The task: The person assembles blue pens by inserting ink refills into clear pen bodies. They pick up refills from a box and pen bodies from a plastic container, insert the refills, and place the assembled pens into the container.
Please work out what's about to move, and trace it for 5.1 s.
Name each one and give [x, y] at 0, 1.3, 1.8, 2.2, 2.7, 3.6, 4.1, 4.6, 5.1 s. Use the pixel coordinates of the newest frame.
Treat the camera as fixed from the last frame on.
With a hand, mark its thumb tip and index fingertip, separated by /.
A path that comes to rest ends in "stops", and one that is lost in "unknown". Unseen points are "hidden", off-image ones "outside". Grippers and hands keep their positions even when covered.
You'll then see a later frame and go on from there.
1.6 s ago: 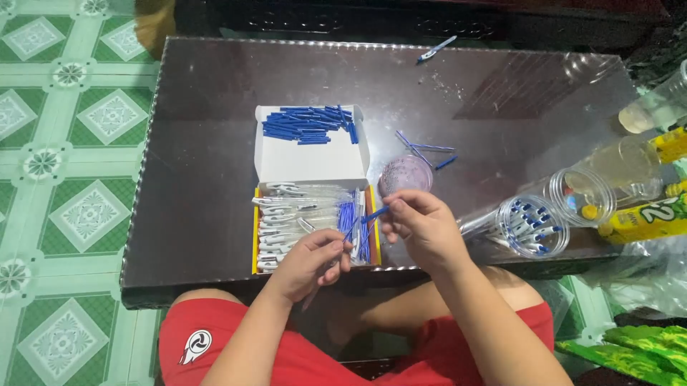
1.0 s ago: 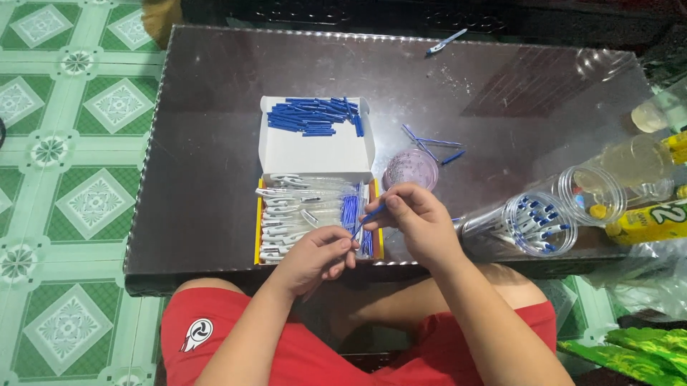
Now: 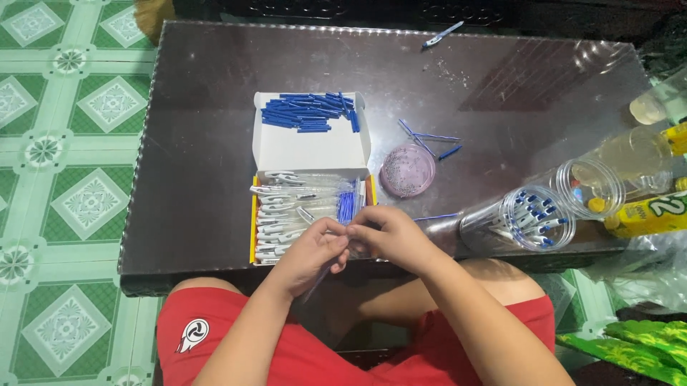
clear pen body with white clip: [325, 269] [355, 246] [395, 231] [540, 225] hidden hidden hidden hidden hidden
clear pen body with white clip: [308, 218] [308, 218] [308, 218] [308, 218] [308, 218] [316, 221] [320, 241] [335, 258] [329, 261]
left hand: [347, 238]/[346, 233] [356, 257]/[367, 234] [363, 265]/[377, 256] [326, 246]/[333, 230] [289, 222]/[286, 208] [310, 216]/[295, 192] [311, 214]/[306, 190] [335, 230]/[340, 209] [329, 231]/[339, 212]
right hand: [347, 233]/[348, 234] [381, 210]/[397, 233] [424, 202]/[445, 224] [556, 231]/[560, 232] [527, 218]/[531, 212] [352, 219]/[354, 215] [371, 217]/[377, 218] [410, 177]/[407, 171] [409, 184]/[408, 177]

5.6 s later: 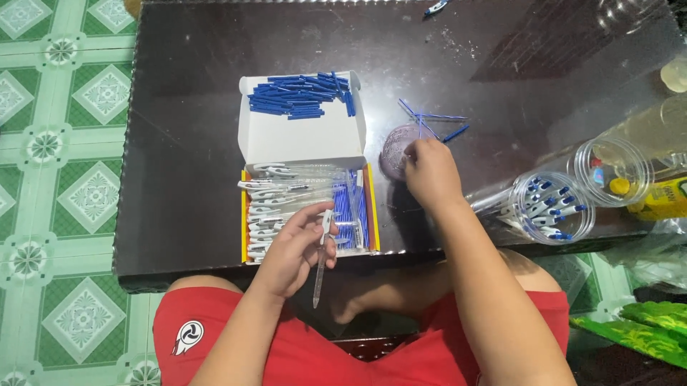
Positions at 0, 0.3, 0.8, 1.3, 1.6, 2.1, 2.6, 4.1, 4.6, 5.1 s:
clear pen body with white clip: [321, 258] [321, 259] [324, 249] [323, 254] [318, 258] [329, 246] [326, 248] [312, 252] [320, 258] [331, 255]
thin blue ink refill: [420, 129] [428, 120] [351, 184] [351, 196] [350, 201] [378, 186] [377, 187] [305, 181] [341, 197] [366, 208]
blue plastic pen tube: hidden hidden hidden hidden hidden hidden hidden [305, 118] [361, 139] [414, 182]
left hand: [322, 227]/[332, 206] [322, 229]/[332, 206] [331, 225]/[346, 222] [333, 228]/[344, 229] [329, 225]/[340, 223] [336, 227]/[343, 228] [335, 229]/[345, 229] [306, 201]/[315, 204] [334, 219]/[339, 226] [343, 229]/[352, 230]
right hand: [412, 159]/[410, 155] [412, 151]/[411, 147] [351, 214]/[348, 206] [339, 220]/[337, 213] [331, 228]/[328, 217] [351, 218]/[341, 204] [352, 218]/[339, 206] [315, 124]/[316, 114] [369, 149]/[359, 147] [417, 183]/[410, 173]

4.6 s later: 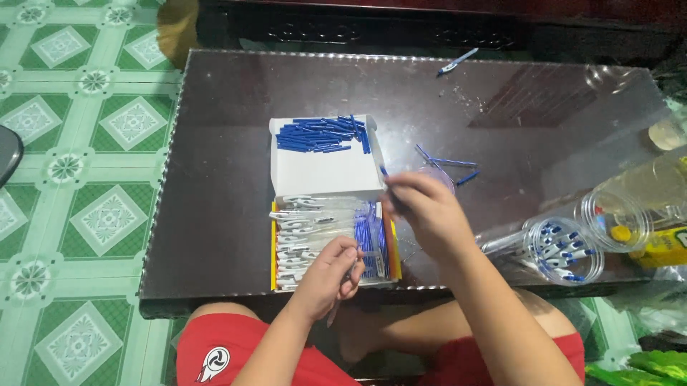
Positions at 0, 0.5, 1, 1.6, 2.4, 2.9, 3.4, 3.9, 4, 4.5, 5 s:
clear pen body with white clip: [342, 287] [351, 285] [355, 283] [354, 279] [362, 277] [367, 274] [368, 275] [364, 267] stops
thin blue ink refill: [362, 231] [384, 242] [389, 251] hidden hidden hidden hidden hidden hidden hidden hidden
blue plastic pen tube: [386, 179] [431, 219] [429, 227] hidden hidden hidden hidden hidden hidden hidden hidden
left hand: [355, 250]/[360, 258] [363, 260]/[371, 262] [370, 264]/[378, 269] [365, 267]/[380, 252] [371, 277]/[378, 251] [375, 285]/[381, 255] [373, 282]/[376, 263] [368, 276]/[370, 261] stops
right hand: [394, 188]/[384, 186] [435, 220]/[428, 211] [429, 229]/[425, 221] [384, 252]/[374, 241] [385, 260]/[378, 252] [397, 239]/[387, 231] [395, 242]/[387, 238] [395, 241]/[390, 243] [393, 242]/[389, 245] [391, 243]/[389, 251] [391, 241]/[392, 251]

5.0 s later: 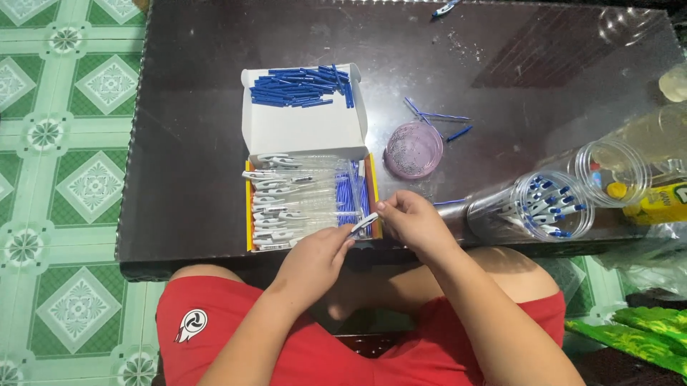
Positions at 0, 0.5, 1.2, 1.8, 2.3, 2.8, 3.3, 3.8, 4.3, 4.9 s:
clear pen body with white clip: [352, 232] [377, 238] hidden hidden hidden hidden hidden hidden hidden hidden
clear plastic jar of pens: [535, 207] [535, 207] [535, 207] [530, 206] [523, 234] [547, 214] [529, 206] [531, 201] stops
left hand: [350, 243]/[355, 227] [365, 253]/[374, 252] [375, 256]/[382, 256] [378, 254]/[385, 251] [378, 252]/[389, 251] [378, 254]/[387, 251] [341, 261]/[340, 266] [287, 220]/[293, 207] [277, 228]/[291, 206] [294, 218]/[291, 209]
right hand: [378, 204]/[379, 215] [411, 201]/[412, 202] [570, 199]/[590, 179] [507, 228]/[550, 168] [487, 255]/[530, 212] [513, 234]/[553, 192] [514, 228]/[540, 178] [393, 236]/[375, 219] [368, 218]/[364, 215] [360, 215]/[352, 203]

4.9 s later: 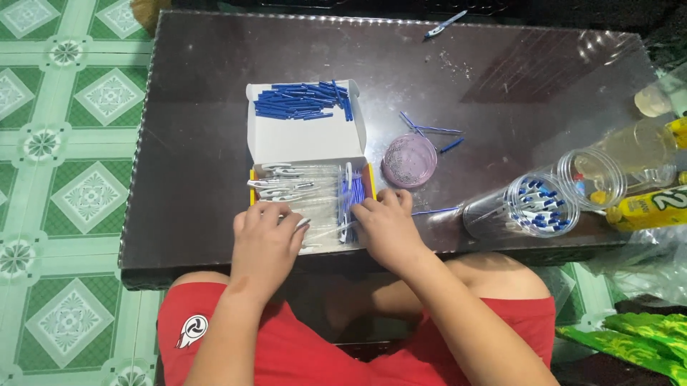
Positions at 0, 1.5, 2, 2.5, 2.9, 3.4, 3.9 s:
clear pen body with white clip: [305, 224] [330, 260] [332, 269] [336, 274] [337, 260] [339, 261] hidden
left hand: [301, 228]/[299, 219] [341, 234]/[348, 209] [343, 233]/[354, 228] [352, 238]/[360, 238] [357, 245]/[364, 243] [360, 248]/[369, 245] [349, 278]/[362, 276]
right hand: [364, 225]/[357, 213] [404, 216]/[396, 208] [384, 226]/[380, 220] [361, 232]/[353, 232] [385, 248]/[364, 221] [386, 252]/[362, 233] [344, 326]/[345, 235]

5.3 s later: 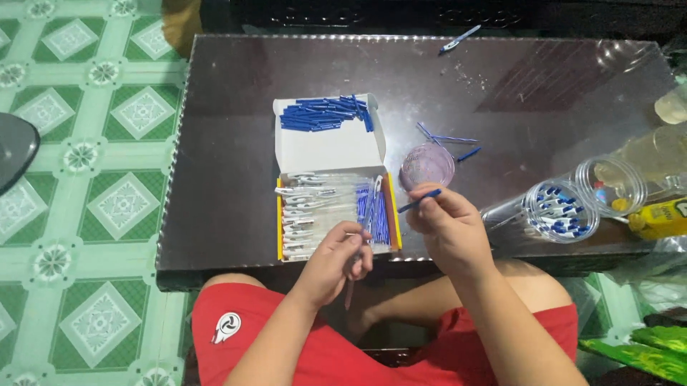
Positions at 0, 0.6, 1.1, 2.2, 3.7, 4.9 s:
clear pen body with white clip: [351, 277] [364, 285] [367, 278] [355, 281] hidden hidden
thin blue ink refill: [362, 223] [395, 236] [395, 242] hidden hidden hidden
blue plastic pen tube: [420, 200] [430, 206] [415, 218] hidden hidden hidden
left hand: [360, 236]/[366, 234] [380, 254]/[388, 253] [381, 257]/[391, 257] [367, 255]/[377, 248] [314, 224]/[316, 214] [356, 239]/[358, 209]
right hand: [425, 200]/[414, 194] [435, 205]/[431, 194] [418, 219]/[417, 189] [379, 250]/[376, 245] [349, 210]/[345, 207] [425, 181]/[424, 178]

